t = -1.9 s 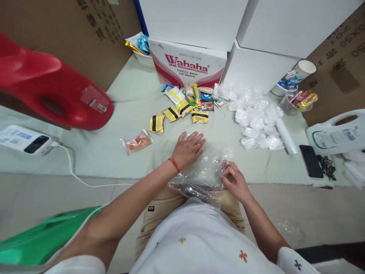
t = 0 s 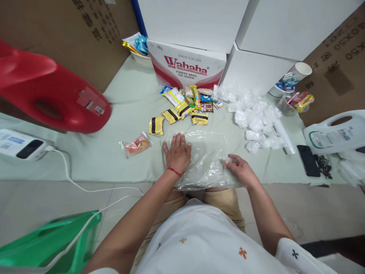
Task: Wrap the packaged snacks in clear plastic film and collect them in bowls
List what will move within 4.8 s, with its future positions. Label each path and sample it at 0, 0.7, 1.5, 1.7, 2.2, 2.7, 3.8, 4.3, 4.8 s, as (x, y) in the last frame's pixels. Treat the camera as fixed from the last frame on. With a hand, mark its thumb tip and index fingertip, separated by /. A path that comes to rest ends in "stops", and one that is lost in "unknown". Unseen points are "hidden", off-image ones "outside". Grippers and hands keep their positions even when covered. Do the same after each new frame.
clear plastic film sheet: (204, 161) (203, 163) (202, 158) (209, 155) (207, 155) (209, 159) (211, 162) (206, 163) (213, 162)
yellow snack packet with black stripe: (200, 119) (200, 119) (200, 119) (200, 119) (200, 119) (200, 119) (209, 158) stops
yellow snack packet with black stripe: (171, 116) (171, 116) (171, 116) (171, 116) (171, 116) (171, 116) (171, 116) (171, 117) (211, 154)
left hand: (189, 144)/(185, 135) (187, 144)/(183, 136) (176, 142)/(177, 134) (179, 148)/(182, 141) (177, 149)/(180, 142) (189, 152)/(187, 138) (188, 169)/(186, 139) (188, 163)/(186, 138) (189, 165)/(186, 139)
right hand: (226, 159)/(227, 157) (225, 189)/(228, 184) (230, 157)/(232, 158) (238, 154)/(238, 151) (194, 207)/(183, 196) (207, 157)/(202, 156) (205, 156)/(203, 146) (174, 123)/(176, 116) (218, 159)/(208, 148)

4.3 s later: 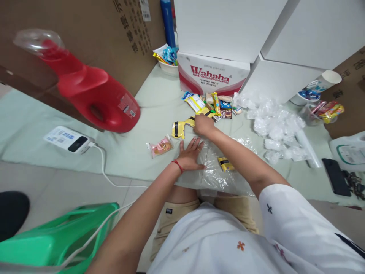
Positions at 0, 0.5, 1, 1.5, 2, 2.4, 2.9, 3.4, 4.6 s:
clear plastic film sheet: (222, 169) (229, 168) (229, 168) (228, 167) (231, 173) (226, 175) (230, 172) (231, 165) (226, 164)
yellow snack packet with black stripe: (192, 121) (231, 161) (231, 163) (232, 163) (232, 163) (232, 163) (233, 163) (234, 163) (231, 163)
left hand: (206, 167)/(205, 143) (207, 169)/(205, 143) (202, 151)/(201, 141) (210, 143)/(208, 140) (219, 159)/(220, 162) (205, 178)/(209, 179) (226, 177)/(236, 175) (222, 175)/(233, 176) (210, 159)/(206, 155)
right hand: (194, 128)/(196, 120) (238, 166)/(228, 154) (236, 170)/(229, 155) (244, 144)/(239, 135) (249, 154)/(245, 156) (251, 174)/(238, 168) (247, 194)/(241, 187) (250, 170)/(245, 171) (247, 160)/(245, 153)

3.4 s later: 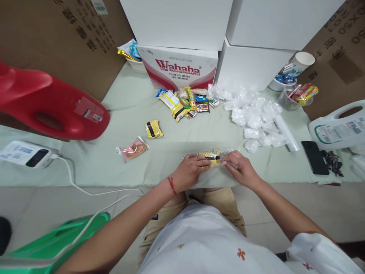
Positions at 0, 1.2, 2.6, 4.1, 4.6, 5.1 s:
clear plastic film sheet: (212, 159) (206, 159) (210, 156) (200, 159) (291, 108) (294, 99)
yellow snack packet with black stripe: (210, 160) (208, 160) (209, 158) (198, 161) (290, 110) hidden
yellow snack packet with black stripe: (210, 158) (208, 158) (210, 155) (200, 158) (292, 107) (294, 98)
left hand: (200, 171)/(212, 170) (187, 156)/(184, 152) (204, 156)/(198, 147) (205, 161)/(199, 153) (184, 158)/(182, 152) (182, 158)/(181, 155)
right hand: (224, 162)/(220, 164) (221, 152)/(219, 145) (223, 153)/(228, 144) (206, 168)/(207, 158) (294, 110)/(295, 109) unknown

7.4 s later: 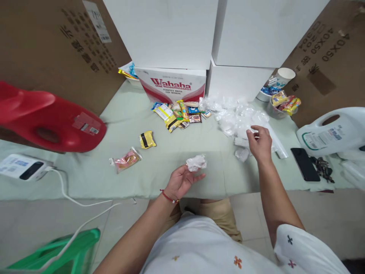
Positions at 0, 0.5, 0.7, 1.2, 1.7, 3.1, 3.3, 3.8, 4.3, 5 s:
clear plastic film sheet: (196, 163) (196, 170) (192, 170) (194, 167) (197, 180) (195, 176) (194, 174) (196, 168) (193, 168) (189, 172)
left hand: (191, 165)/(195, 162) (182, 171)/(184, 171) (173, 167)/(180, 166) (186, 174)/(184, 173) (177, 171)/(173, 171) (196, 197)/(191, 191) (216, 195)/(215, 190) (201, 174)/(202, 178) (194, 174)/(195, 178) (189, 192)/(194, 192)
right hand: (249, 134)/(250, 131) (210, 159)/(211, 163) (207, 161)/(208, 165) (204, 171)/(207, 161) (210, 165)/(213, 170) (223, 159)/(225, 164) (223, 159)/(225, 163) (224, 157)/(227, 163) (222, 179)/(224, 164) (218, 183)/(218, 185)

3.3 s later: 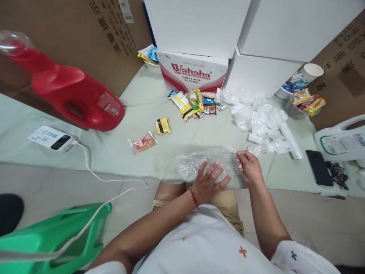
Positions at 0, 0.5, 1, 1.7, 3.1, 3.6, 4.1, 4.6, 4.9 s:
clear plastic film sheet: (206, 163) (208, 158) (207, 157) (202, 161) (198, 165) (205, 176) (203, 175) (209, 169) (211, 166)
left hand: (227, 185)/(228, 179) (214, 163)/(213, 167) (208, 163)/(208, 167) (201, 179)/(205, 179) (190, 185)/(195, 184) (166, 189)/(176, 186) (180, 195)/(184, 192) (174, 150)/(177, 156) (181, 144)/(182, 148)
right hand: (237, 151)/(238, 156) (238, 150)/(239, 156) (236, 170)/(238, 156) (230, 173)/(230, 176) (218, 161)/(219, 164) (231, 155)/(233, 158) (231, 155)/(234, 159) (238, 159)/(238, 163) (236, 167)/(244, 150)

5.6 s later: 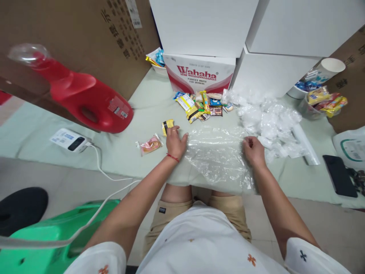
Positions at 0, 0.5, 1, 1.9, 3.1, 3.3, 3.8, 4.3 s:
clear plastic film sheet: (218, 156) (223, 156) (218, 158) (213, 160) (208, 159) (206, 162) (209, 161) (211, 162)
yellow snack packet with black stripe: (168, 126) (168, 126) (168, 126) (168, 126) (163, 130) (164, 126) (201, 150) (205, 154)
yellow snack packet with black stripe: (193, 115) (193, 115) (193, 115) (193, 115) hidden hidden (202, 147) (206, 151)
left hand: (185, 134)/(182, 129) (194, 140)/(197, 140) (193, 140)/(195, 141) (196, 142)/(193, 132) (194, 148)/(193, 136) (194, 147)/(194, 136) (191, 143)/(191, 133) (191, 143)/(191, 134)
right hand: (246, 141)/(246, 139) (206, 164)/(209, 169) (192, 184)/(190, 188) (239, 165)/(244, 155) (160, 129)/(169, 123) (166, 130)/(169, 123) (206, 155)/(201, 148) (209, 159)/(206, 146)

